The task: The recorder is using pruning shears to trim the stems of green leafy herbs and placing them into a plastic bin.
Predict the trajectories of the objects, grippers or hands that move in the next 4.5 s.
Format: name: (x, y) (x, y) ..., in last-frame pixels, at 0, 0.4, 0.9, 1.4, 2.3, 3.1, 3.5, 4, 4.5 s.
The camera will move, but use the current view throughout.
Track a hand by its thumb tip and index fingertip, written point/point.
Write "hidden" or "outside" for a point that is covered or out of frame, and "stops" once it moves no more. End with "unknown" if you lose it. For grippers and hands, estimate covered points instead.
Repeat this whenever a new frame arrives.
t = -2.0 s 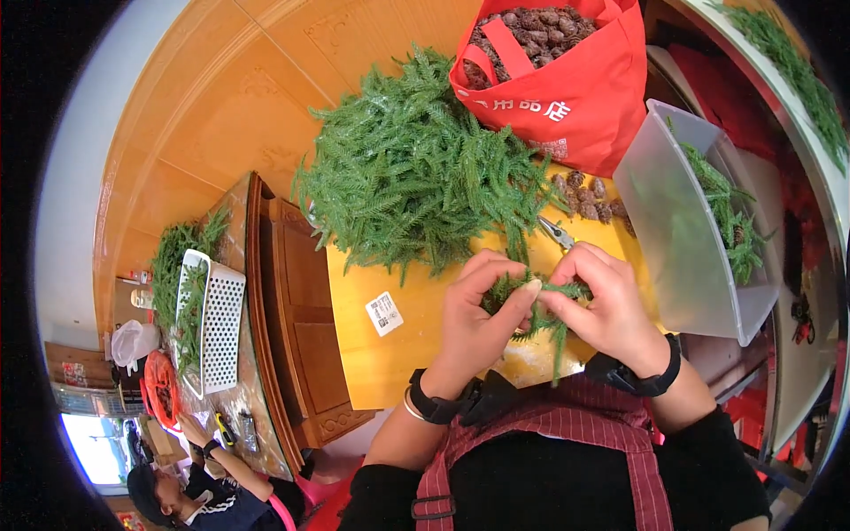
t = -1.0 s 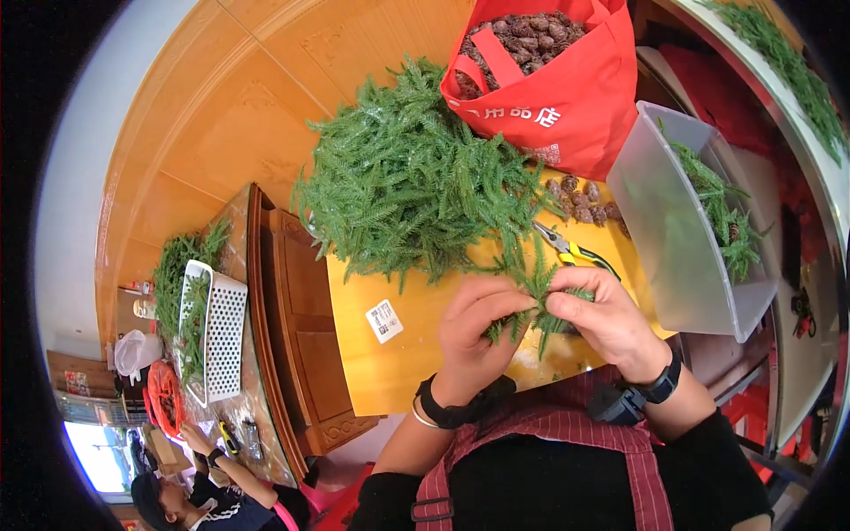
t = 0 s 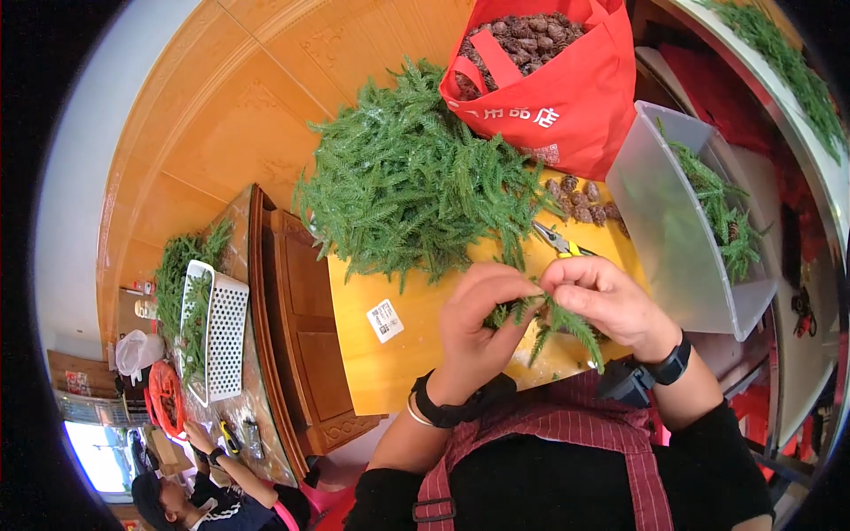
green artificial pine sprig: (547, 311) (547, 310) (547, 302) (543, 285) (553, 298) (558, 306) (563, 299) (566, 302) (568, 313)
left hand: (538, 300)/(530, 289) (542, 306)/(536, 293) (529, 290)/(522, 279) (525, 276)/(518, 267) (523, 314)/(539, 308) (544, 293)/(536, 282) (546, 284)/(542, 277) (549, 283)/(546, 275) (560, 319)/(558, 306)
right hand: (556, 294)/(540, 296) (556, 319)/(555, 304) (544, 308)/(561, 298) (547, 287)/(562, 277) (562, 308)/(557, 289) (563, 304)/(564, 288) (564, 296)/(574, 282) (572, 292)/(577, 286) (570, 324)/(582, 321)

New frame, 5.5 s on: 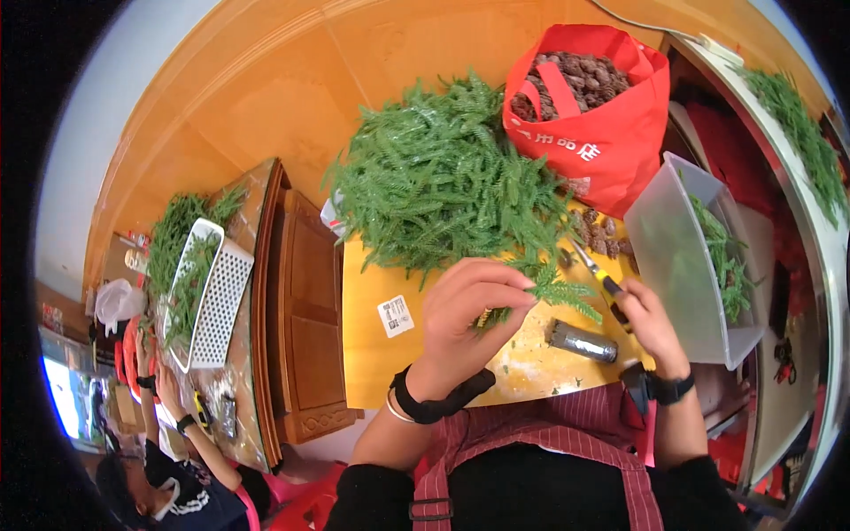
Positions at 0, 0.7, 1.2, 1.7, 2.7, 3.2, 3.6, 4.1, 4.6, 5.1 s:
green artificial pine sprig: (545, 288) (554, 275) (555, 275) (557, 274) (558, 265) stops
yellow and black pliers: (602, 277) (596, 334) (593, 335) (593, 333) (587, 318) (587, 320) (592, 317) (587, 316) stops
left hand: (521, 302)/(522, 301) (529, 297)/(532, 291) (535, 296)/(537, 290) (535, 293)/(536, 287) (535, 267)/(530, 255) (535, 269)/(534, 258) (538, 268)/(535, 258) (534, 264)/(532, 257) (530, 257)/(531, 248) (527, 255)/(529, 249)
right hand: (619, 299)/(621, 306) (610, 385)/(589, 365) (606, 386)/(589, 373) (604, 383)/(585, 368) (595, 364)/(578, 351) (595, 368)/(580, 360) (601, 364)/(584, 361) (591, 363)/(596, 365) (590, 355)/(586, 355) (593, 359)/(583, 364)

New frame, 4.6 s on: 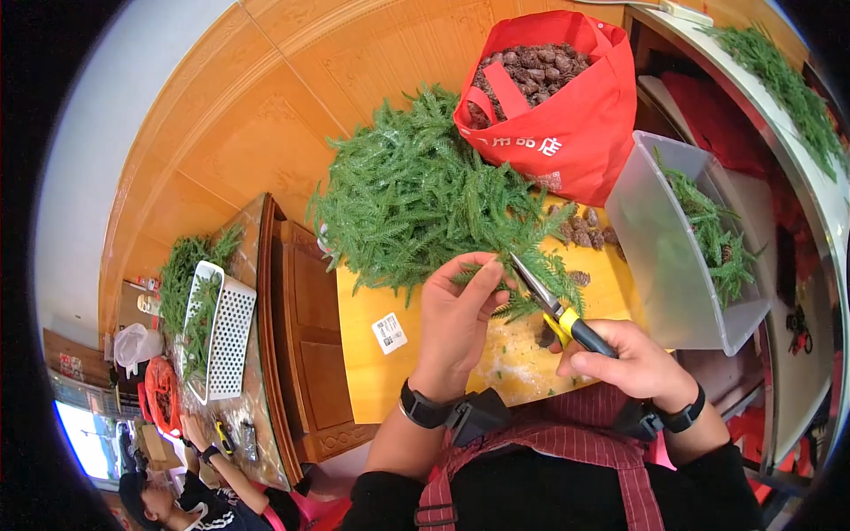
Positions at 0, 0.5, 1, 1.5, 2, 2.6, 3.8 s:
green artificial pine sprig: (526, 267) (522, 271) (515, 282) (523, 332) (511, 380) (503, 333) (454, 285)
yellow and black pliers: (559, 313) (557, 313) (558, 320) (563, 355) (562, 388) (551, 360) (566, 300)
left hand: (492, 267)/(494, 258) (489, 266)/(490, 259) (490, 276)/(490, 271) (492, 320)/(493, 314) (487, 384)/(486, 354) (488, 348)/(480, 321) (464, 333)/(464, 322)
right hand: (570, 358)/(568, 357) (570, 362)/(564, 367) (571, 365)/(565, 370) (570, 400)/(586, 397) (569, 430)/(562, 423) (561, 403)/(554, 398) (587, 328)/(599, 317)

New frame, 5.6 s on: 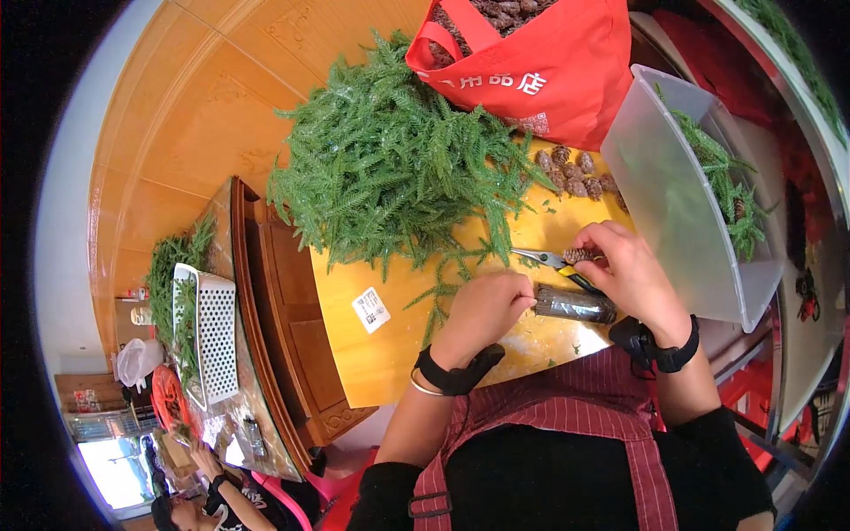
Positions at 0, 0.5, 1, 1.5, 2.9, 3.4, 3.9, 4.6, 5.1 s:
small brown pine cone: (578, 256) (578, 257) (556, 266) (541, 279) (537, 277) (543, 266) (534, 270) (524, 275) (524, 284)
thin piece of wire: hidden hidden (512, 298) (567, 279) (574, 260) hidden hidden hidden hidden
left hand: (530, 300)/(525, 295) (498, 289)/(493, 286) (468, 284)/(471, 287) (495, 279)/(494, 279) (496, 275)/(495, 272) (529, 273)/(536, 237) (500, 263)/(523, 239) (496, 271)/(519, 245) (503, 281)/(527, 259)
right hand: (587, 266)/(585, 246) (587, 267)/(582, 250) (553, 283)/(543, 242) (549, 291)/(541, 251) (554, 283)/(540, 252) (563, 265)/(556, 249) (559, 278)/(566, 267) (542, 281)/(550, 273) (552, 274)/(555, 266)

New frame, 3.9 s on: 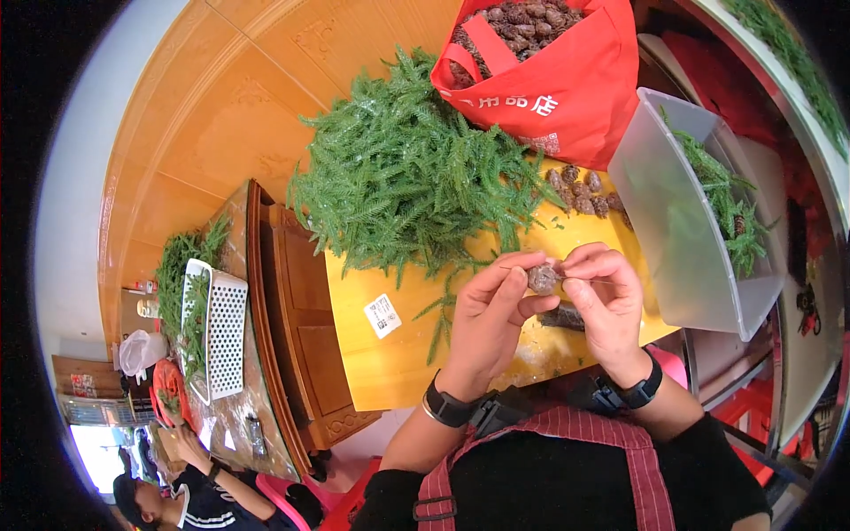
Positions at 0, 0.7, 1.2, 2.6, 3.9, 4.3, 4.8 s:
small brown pine cone: (543, 279) (534, 283) (534, 291) (537, 340) (546, 345) stops
thin piece of wire: hidden hidden hidden hidden (549, 329) (576, 328) (565, 338)
left hand: (512, 272)/(534, 250) (508, 279)/(530, 256) (514, 288)/(537, 269) (531, 335)/(545, 328) (547, 349)/(565, 335) (549, 340)/(564, 329) (543, 345)/(558, 333)
right hand: (566, 287)/(572, 276) (550, 290)/(558, 282) (560, 283)/(563, 275) (556, 333)/(546, 318) (545, 304)/(549, 303) (547, 296)/(551, 299) (569, 358)/(547, 317)

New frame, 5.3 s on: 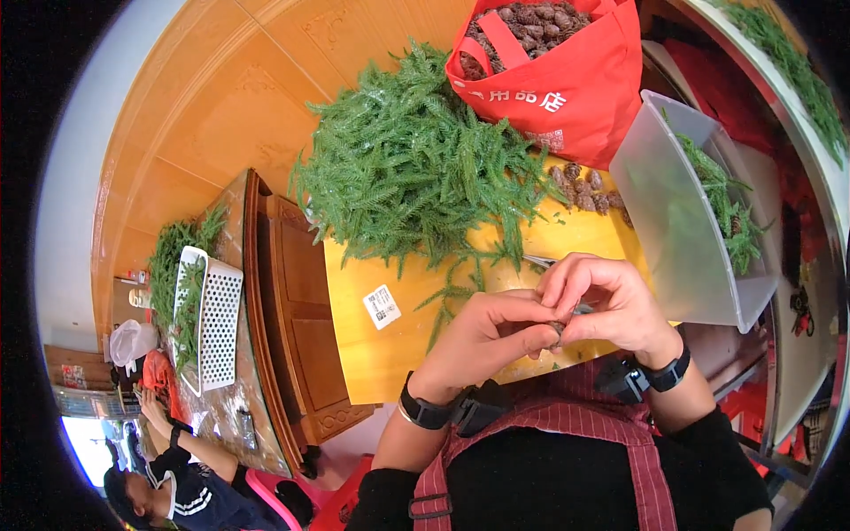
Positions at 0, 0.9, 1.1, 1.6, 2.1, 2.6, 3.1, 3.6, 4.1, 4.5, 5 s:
yellow and black pliers: (542, 262) (542, 262) (542, 262) (542, 262) (542, 262) (542, 262) (542, 262) (542, 262) (542, 262) (562, 268) (576, 257)
small brown pine cone: (552, 335) (557, 340) (562, 339) (565, 339) (559, 339) (553, 340) (554, 334) (556, 320) (551, 311) (519, 306) (488, 302)
thin piece of wire: (575, 322) (578, 318) (581, 318) (588, 318) (594, 322) (586, 314) (578, 307) (571, 299) (538, 284) (512, 271) (470, 266)
left hand: (551, 342)/(562, 322) (555, 344)/(570, 325) (557, 346)/(574, 327) (561, 342)/(577, 326) (557, 342)/(571, 324) (554, 344)/(567, 324) (555, 344)/(560, 321) (556, 332)/(559, 306) (547, 312)/(553, 295) (512, 303)/(520, 285) (470, 298)/(487, 279)
right hand: (565, 344)/(568, 316) (566, 305)/(564, 300) (564, 301)/(566, 297) (566, 292)/(570, 295) (586, 311)/(594, 305) (573, 341)/(560, 320) (568, 334)/(572, 326) (575, 321)/(580, 312) (575, 315)/(573, 297) (587, 283)/(591, 261) (600, 276)/(607, 259)

